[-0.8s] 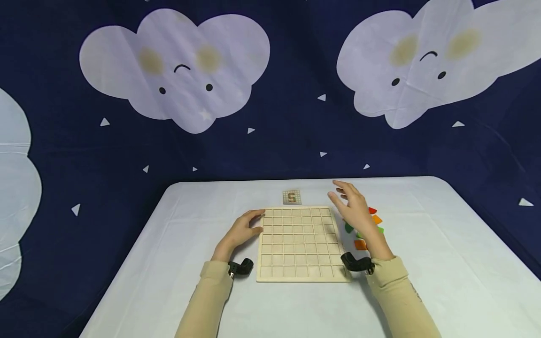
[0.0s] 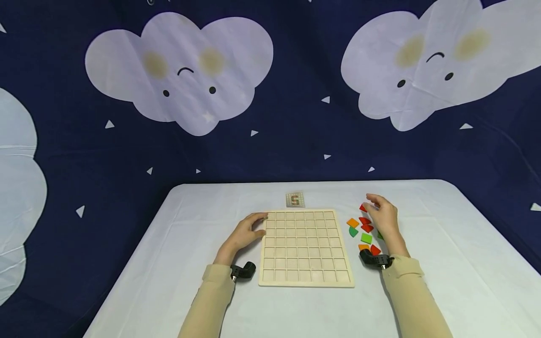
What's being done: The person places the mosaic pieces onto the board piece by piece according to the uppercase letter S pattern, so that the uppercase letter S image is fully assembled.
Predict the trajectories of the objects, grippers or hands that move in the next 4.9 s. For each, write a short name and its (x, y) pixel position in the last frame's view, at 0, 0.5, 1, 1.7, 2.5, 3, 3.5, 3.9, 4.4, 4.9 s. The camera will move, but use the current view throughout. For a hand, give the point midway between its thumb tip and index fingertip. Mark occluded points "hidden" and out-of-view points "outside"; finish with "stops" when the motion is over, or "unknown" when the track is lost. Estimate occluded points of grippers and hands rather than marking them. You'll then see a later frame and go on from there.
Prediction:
red quarter-circle mosaic piece: (363, 207) (364, 206) (363, 196) (322, 202) (309, 223) stops
right hand: (368, 200) (365, 205) (365, 195) (323, 201) (308, 222) (308, 221) (311, 214) (362, 190) (387, 203) (386, 218)

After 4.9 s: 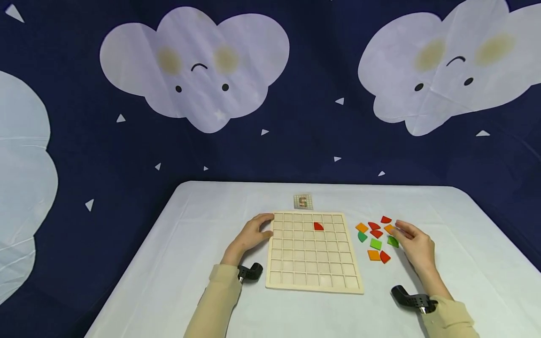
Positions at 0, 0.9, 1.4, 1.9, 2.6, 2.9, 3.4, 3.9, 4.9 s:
orange square mosaic piece: (389, 228) (389, 228) (390, 228) (384, 216) (320, 205) (306, 216) (307, 225) stops
right hand: (397, 225) (393, 226) (392, 225) (385, 214) (320, 204) (306, 215) (306, 225) (307, 222) (388, 204)

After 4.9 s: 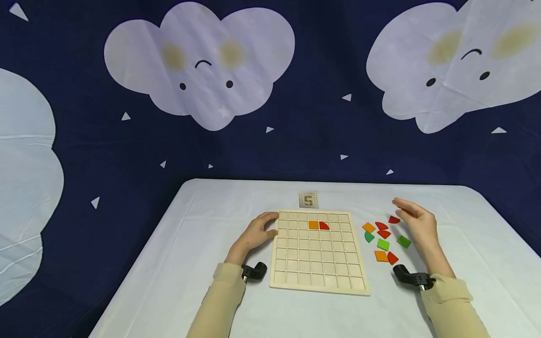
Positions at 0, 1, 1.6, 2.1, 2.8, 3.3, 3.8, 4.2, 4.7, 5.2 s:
red quarter-circle mosaic piece: (394, 220) (391, 219) (393, 219) (391, 220) (390, 210) (346, 195) (309, 206) (304, 217) (303, 224) (304, 225)
right hand: (397, 204) (395, 217) (396, 218) (397, 218) (395, 209) (350, 194) (312, 205) (306, 215) (304, 222) (304, 222)

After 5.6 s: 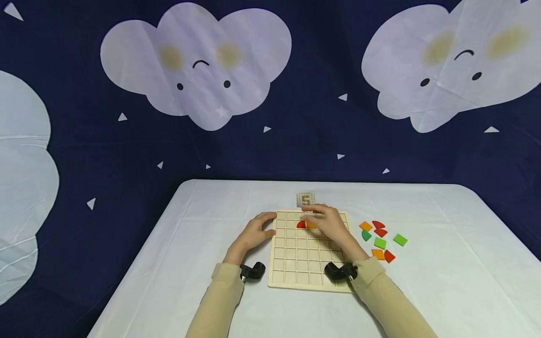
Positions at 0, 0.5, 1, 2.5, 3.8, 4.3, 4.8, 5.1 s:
light green square mosaic piece: (400, 239) (400, 239) (400, 239) (355, 204) (301, 232) stops
right hand: (304, 213) (366, 201) (397, 222) (356, 203) (300, 231) (299, 231) (301, 222) (333, 215)

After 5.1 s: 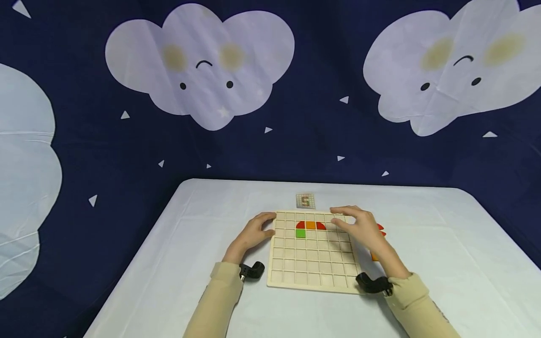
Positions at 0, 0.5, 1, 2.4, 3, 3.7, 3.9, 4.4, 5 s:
red quarter-circle mosaic piece: (380, 234) (380, 234) hidden (379, 232) (379, 231) (341, 207) (323, 210) (301, 230) (301, 241)
right hand: (332, 216) (367, 225) (367, 236) (379, 230) (382, 230) (345, 208) (325, 212) (303, 232) (302, 242)

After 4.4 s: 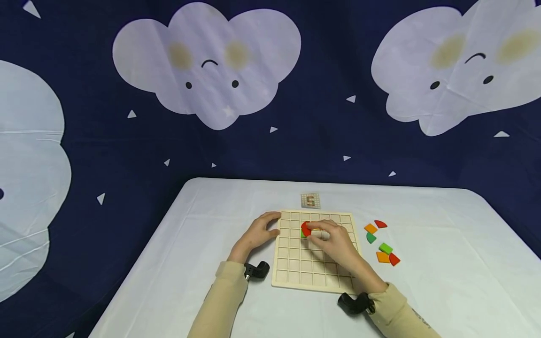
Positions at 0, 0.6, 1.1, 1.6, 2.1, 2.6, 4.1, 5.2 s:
red quarter-circle mosaic piece: (306, 230) (305, 241) stops
orange square mosaic piece: (370, 228) (370, 228) (370, 228) (370, 228) (370, 228) (370, 228) (350, 219) (317, 244)
right hand: (308, 232) (307, 242) (307, 242) (350, 207) (379, 212) (374, 226) (353, 219) (318, 243)

